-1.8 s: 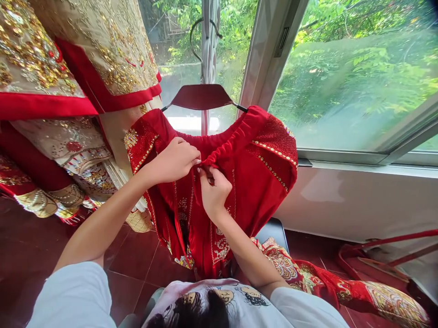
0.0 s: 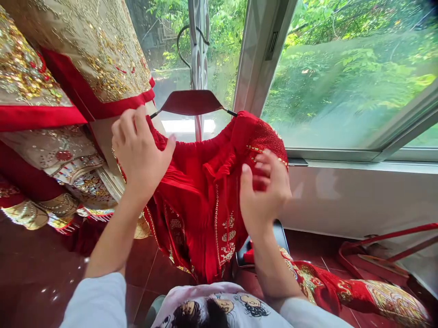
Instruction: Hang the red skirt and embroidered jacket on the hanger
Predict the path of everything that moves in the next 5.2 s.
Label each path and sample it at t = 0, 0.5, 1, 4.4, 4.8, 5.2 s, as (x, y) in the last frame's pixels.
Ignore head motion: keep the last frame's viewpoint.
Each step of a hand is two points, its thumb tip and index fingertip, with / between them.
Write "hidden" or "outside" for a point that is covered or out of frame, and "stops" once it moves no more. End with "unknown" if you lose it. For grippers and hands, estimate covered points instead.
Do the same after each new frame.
red skirt with gold embroidery: (200, 196) (202, 203) (203, 222) (204, 223) (204, 218) (214, 199)
left hand: (171, 136)/(161, 121) (122, 139)/(125, 130) (131, 183)/(138, 184) (148, 129)/(142, 145) (148, 129)/(139, 132) (147, 126)/(135, 133)
right hand: (236, 167)/(245, 157) (277, 136)/(268, 136) (268, 169)/(258, 172) (269, 123)/(265, 131) (274, 116)/(266, 139) (288, 94)/(287, 98)

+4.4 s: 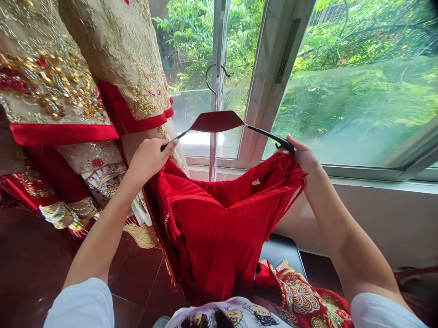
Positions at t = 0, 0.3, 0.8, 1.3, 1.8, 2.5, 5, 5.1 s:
red skirt with gold embroidery: (222, 232) (222, 227) (231, 209) (211, 221) (209, 227) (207, 229) (213, 215) (217, 215)
left hand: (176, 142)/(167, 155) (174, 142)/(164, 144) (173, 140)/(161, 145) (171, 145)/(164, 149) (156, 157)/(149, 153) (140, 180)/(154, 160) (143, 97)/(142, 113) (166, 107)/(163, 123)
right hand: (284, 139)/(281, 146) (290, 134)/(282, 154) (303, 115)/(301, 118) (249, 137)/(262, 139) (216, 123)/(233, 126) (217, 123)/(235, 126) (221, 125)/(242, 129) (220, 126)/(241, 129)

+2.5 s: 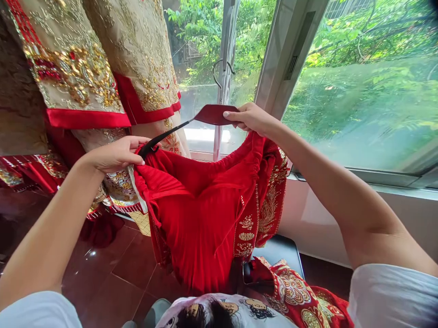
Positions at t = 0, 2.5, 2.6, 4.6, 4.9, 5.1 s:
red skirt with gold embroidery: (205, 214) (211, 202) (214, 202) (222, 191) (221, 191) (218, 192)
left hand: (146, 165)/(160, 149) (152, 89)/(151, 104) (172, 99)/(169, 114) (184, 119)/(185, 128) (182, 135)/(183, 134) (184, 136)/(182, 142)
right hand: (220, 116)/(237, 120) (223, 119)/(244, 123) (223, 119)/(243, 123) (285, 98)/(265, 109) (275, 130)/(265, 122) (271, 135)/(264, 121)

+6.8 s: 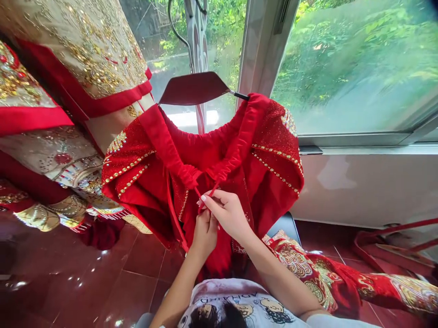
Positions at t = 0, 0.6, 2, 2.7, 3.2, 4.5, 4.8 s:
red skirt with gold embroidery: (204, 182) (204, 181) (207, 191) (209, 196) (208, 201) (210, 201) (209, 204)
left hand: (215, 210)/(221, 220) (205, 201)/(211, 196) (105, 233)/(113, 220) (218, 210)/(209, 221) (101, 143)/(102, 151) (190, 164)/(181, 170) (154, 145)/(141, 152)
right hand: (201, 197)/(201, 205) (207, 200)/(206, 205) (205, 213)/(204, 219) (218, 211)/(216, 213) unknown

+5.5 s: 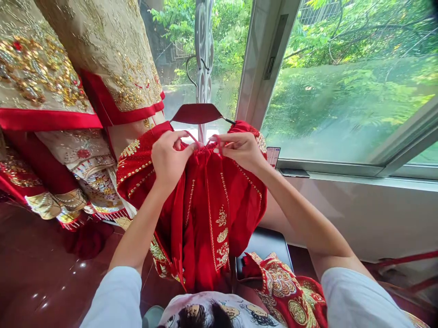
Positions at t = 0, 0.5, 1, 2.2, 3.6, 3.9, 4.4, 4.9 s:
red skirt with gold embroidery: (202, 205) (200, 202) (199, 199) (200, 196) (202, 198) (202, 194) stops
left hand: (195, 141)/(188, 138) (207, 153)/(199, 156) (175, 156)/(173, 157) (148, 116)/(152, 119) (178, 177)/(179, 173) (180, 200)/(180, 199) (198, 226)/(204, 224) (195, 212)/(195, 207)
right hand: (216, 149)/(208, 142) (206, 150)/(193, 150) (230, 156)/(227, 159) (260, 122)/(255, 131) unknown

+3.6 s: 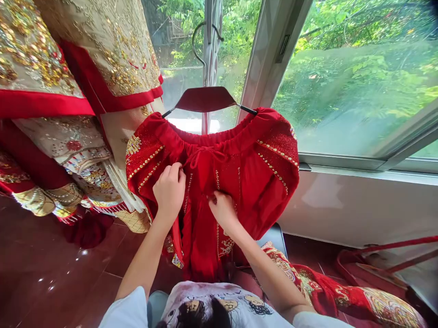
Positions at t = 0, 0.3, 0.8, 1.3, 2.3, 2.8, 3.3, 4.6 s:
red skirt with gold embroidery: (207, 193) (204, 189) (206, 185) (206, 186) (207, 184) (207, 184) (209, 185) (205, 197)
left hand: (180, 172)/(181, 167) (183, 196)/(182, 194) (201, 221)/(206, 219) (197, 206)/(197, 201) (197, 201)/(196, 198) (203, 199)/(205, 199) (202, 182)/(204, 183) (183, 142)/(182, 152)

